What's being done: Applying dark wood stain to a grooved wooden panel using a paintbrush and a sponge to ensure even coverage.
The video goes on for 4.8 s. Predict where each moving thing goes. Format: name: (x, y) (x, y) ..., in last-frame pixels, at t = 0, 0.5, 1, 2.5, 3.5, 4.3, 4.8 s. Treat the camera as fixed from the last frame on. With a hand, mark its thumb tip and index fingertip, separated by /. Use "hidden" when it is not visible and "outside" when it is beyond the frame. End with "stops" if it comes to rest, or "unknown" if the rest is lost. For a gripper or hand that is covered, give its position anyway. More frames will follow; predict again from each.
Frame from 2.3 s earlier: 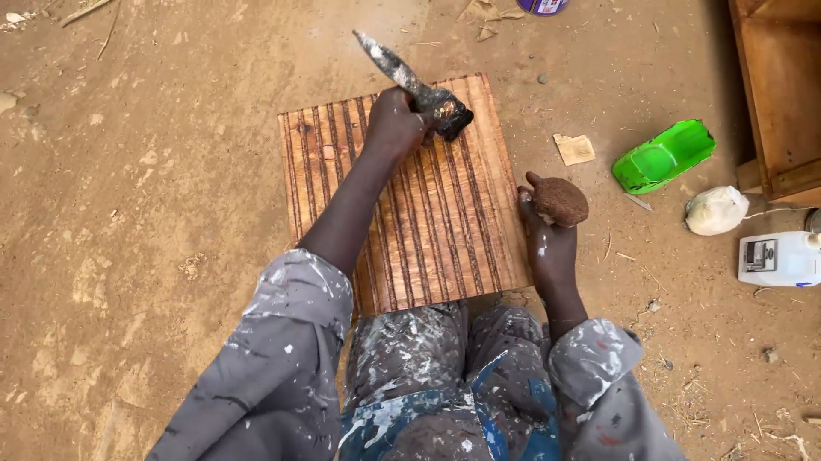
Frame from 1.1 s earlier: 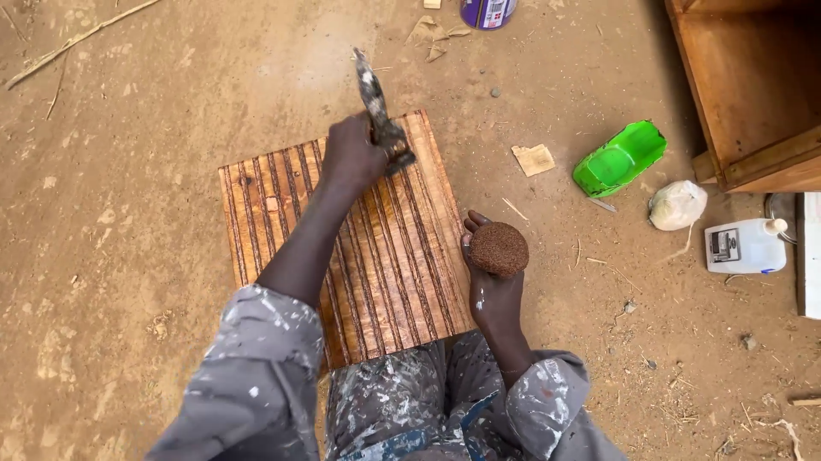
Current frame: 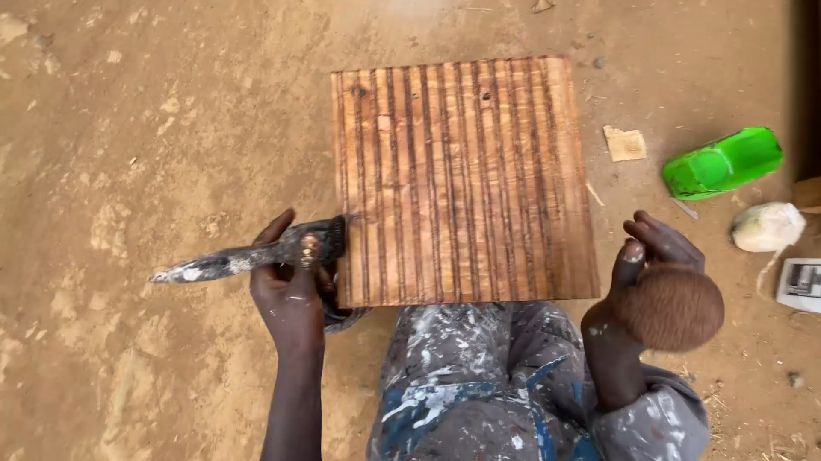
paint-spattered paintbrush: (257, 256) (329, 263) (217, 322) (623, 318) (647, 266) (599, 137) (598, 83)
brown-stained cloth sponge pad: (667, 307) (364, 404) (345, 378) (683, 358) (678, 360) (689, 344) (702, 342)
left hand: (311, 237)/(293, 213) (334, 274)/(331, 280) (239, 308)/(236, 309) (630, 327)/(620, 309) (628, 268)/(627, 259) (606, 176)/(598, 186) (609, 115)/(599, 118)
right hand: (640, 235)/(633, 228) (349, 409)/(326, 383) (369, 389)/(364, 361) (667, 331)/(644, 301) (659, 327)/(641, 296) (673, 310)/(649, 281) (683, 308)/(655, 280)

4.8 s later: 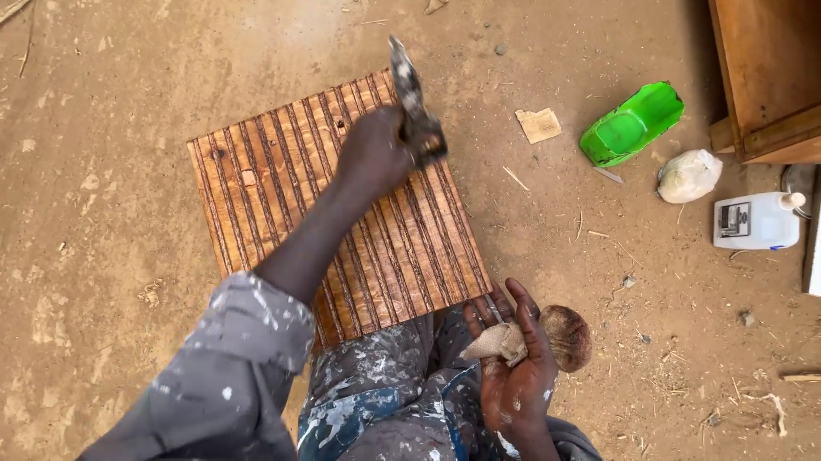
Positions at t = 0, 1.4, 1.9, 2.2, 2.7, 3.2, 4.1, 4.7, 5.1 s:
paint-spattered paintbrush: (413, 102) (171, 376) (117, 320) (339, 77) (413, 101) (439, 139) (388, 48) (423, 157) (391, 91)
brown-stained cloth sponge pad: (552, 339) outside (531, 260) (517, 173) (530, 169) (534, 179) (522, 198) stops
left hand: (431, 131)/(429, 133) (184, 367)/(190, 355) (159, 308)/(151, 294) (372, 115)/(361, 95) (419, 135)/(414, 128) (450, 156)/(439, 155) (395, 75)/(381, 65) (414, 163)/(415, 160) (391, 116)/(377, 92)
right hand: (525, 310)/(510, 282) (317, 450)/(311, 427) (478, 251)/(479, 222) (478, 171)/(462, 167) (492, 165)/(469, 157) (502, 164)/(470, 148) (492, 182)/(465, 162) stops

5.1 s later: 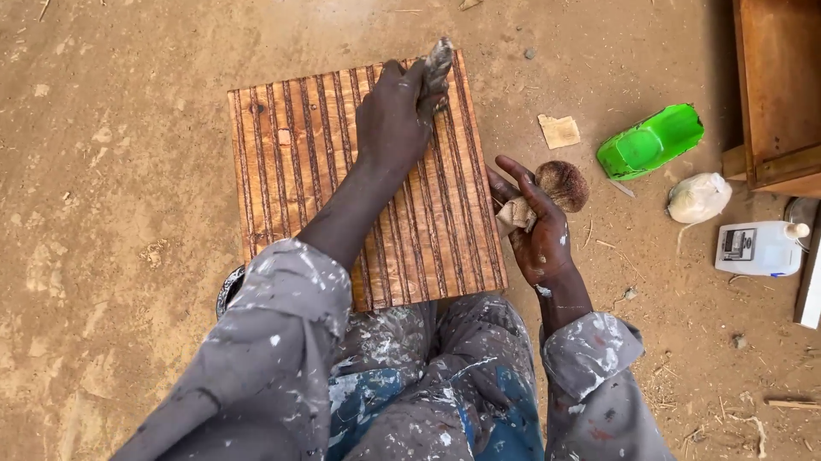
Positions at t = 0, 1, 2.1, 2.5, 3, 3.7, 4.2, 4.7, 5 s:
paint-spattered paintbrush: (436, 70) (368, 290) (321, 285) (282, 335) (246, 290) (125, 331) (209, 158) (189, 127) (214, 81)
brown-stained cloth sponge pad: (553, 191) (543, 197) (511, 206) (524, 203) (329, 440) (280, 376) (307, 369) (326, 360) (336, 354)
left hand: (433, 95)/(422, 71) (394, 299)/(385, 288) (331, 314)/(322, 303) (297, 360)/(304, 335) (257, 294)/(253, 304) (146, 332)/(147, 308) (221, 174)/(210, 148) (214, 161)/(215, 150) (219, 105)/(218, 88)
right hand: (523, 177)/(499, 153) (507, 184)/(492, 156) (459, 196)/(461, 165) (479, 193)/(480, 164) (312, 458)/(308, 349) (235, 398)/(238, 368) (270, 364)/(264, 337) (293, 356)/(277, 337) (300, 347)/(285, 327)

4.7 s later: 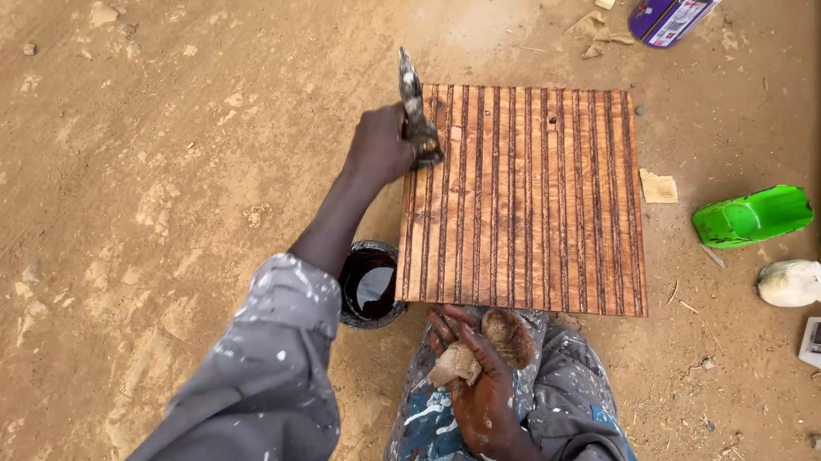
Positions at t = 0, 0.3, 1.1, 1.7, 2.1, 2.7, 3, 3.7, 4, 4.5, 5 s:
paint-spattered paintbrush: (414, 109) (440, 75) (449, 136) (413, 55) (399, 255) (391, 324) (350, 259) (260, 318) (383, 219) (466, 241) (467, 38)
brown-stained cloth sponge pad: (499, 342) (505, 339) (507, 343) (508, 346) (504, 343) (514, 342) (508, 351) (523, 358) (541, 358) (556, 352) (562, 352)
left hand: (423, 142)/(425, 134) (436, 96)/(440, 81) (455, 150)/(466, 141) (419, 75)/(414, 70) (411, 271)/(414, 262) (404, 341)/(404, 329) (371, 262)/(359, 278) (278, 311)/(279, 303) (415, 240)/(414, 216) (461, 248)/(481, 229) (462, 72)/(463, 65)
right hand: (468, 330)/(449, 310) (474, 324)/(452, 304) (488, 320)/(462, 301) (490, 324)/(465, 306) (480, 321)/(459, 301) (489, 327)/(467, 301) (475, 338)/(451, 311) (485, 345)/(462, 321) (501, 339)/(496, 300) (525, 328)/(510, 303) (515, 335)/(499, 307)

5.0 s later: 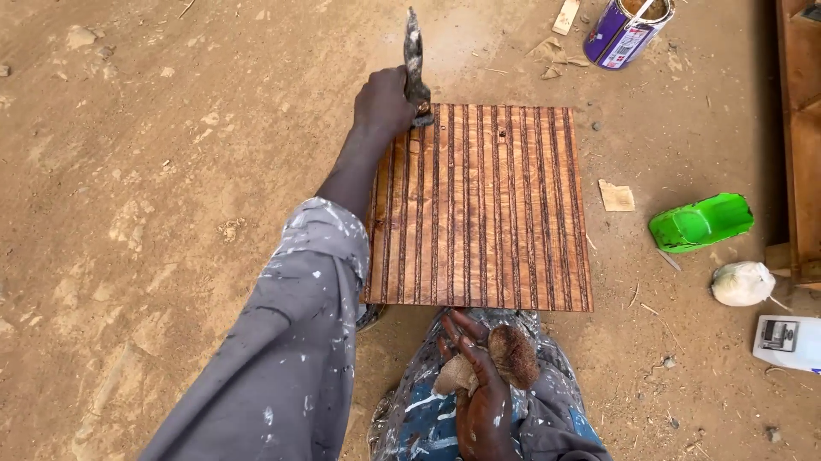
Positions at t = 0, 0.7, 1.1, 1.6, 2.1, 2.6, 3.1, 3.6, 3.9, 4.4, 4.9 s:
paint-spattered paintbrush: (416, 70) (435, 105) (453, 225) (456, 156) (389, 320) (347, 275) (221, 330) (458, 161) (474, 170) (473, 63) (475, 164)
brown-stained cloth sponge pad: (505, 359) (508, 365) (516, 357) (517, 358) (511, 364) (435, 360) (485, 363) (535, 367) (544, 369) (548, 364) (541, 362)
left hand: (413, 100)/(414, 94) (445, 126)/(441, 125) (453, 239)/(441, 217) (461, 165)/(457, 146) (408, 331)/(400, 313) (352, 287)/(344, 288) (242, 319)/(246, 311) (476, 188)/(470, 182) (478, 184)/(475, 181) (477, 84)/(475, 83) (488, 189)/(485, 189)
right hand: (461, 344)/(449, 318) (469, 345)/(458, 326) (474, 339)/(464, 320) (481, 338)/(468, 318) (481, 343)/(464, 324) (397, 360)/(382, 348) (442, 354)/(431, 347) (505, 341)/(501, 324) (513, 341)/(510, 330) (515, 340)/(507, 329) (506, 339)/(501, 329)

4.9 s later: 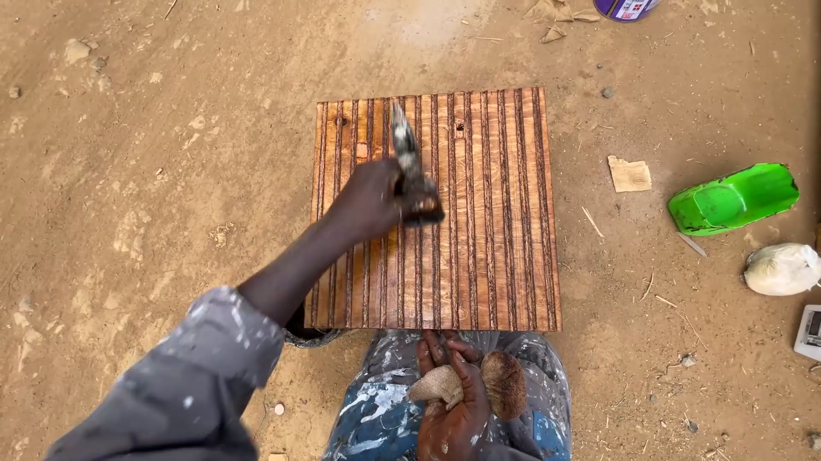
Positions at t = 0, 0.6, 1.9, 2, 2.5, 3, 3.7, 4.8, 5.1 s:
paint-spattered paintbrush: (412, 166) (308, 279) (256, 276) (336, 235) (447, 249) (456, 191) (287, 289) (411, 194) (465, 97)
brown-stained cloth sponge pad: (494, 385) (495, 394) (506, 422) (501, 422) (533, 401) (526, 393) (364, 416) (543, 404) (552, 414)
left hand: (427, 194)/(427, 193) (353, 287)/(355, 266) (283, 289)/(291, 267) (357, 261)/(366, 240) (430, 255)/(461, 234) (456, 200)/(457, 179) (298, 294)/(301, 290) (438, 223)/(436, 231) (467, 125)/(461, 116)
right hand: (456, 359)/(452, 348) (457, 369)/(449, 359) (471, 381)/(463, 351) (478, 378)/(460, 382) (513, 361)/(494, 368) (505, 357)/(493, 363) (314, 403)/(304, 416) (525, 361)/(502, 349) (535, 373)/(509, 361)

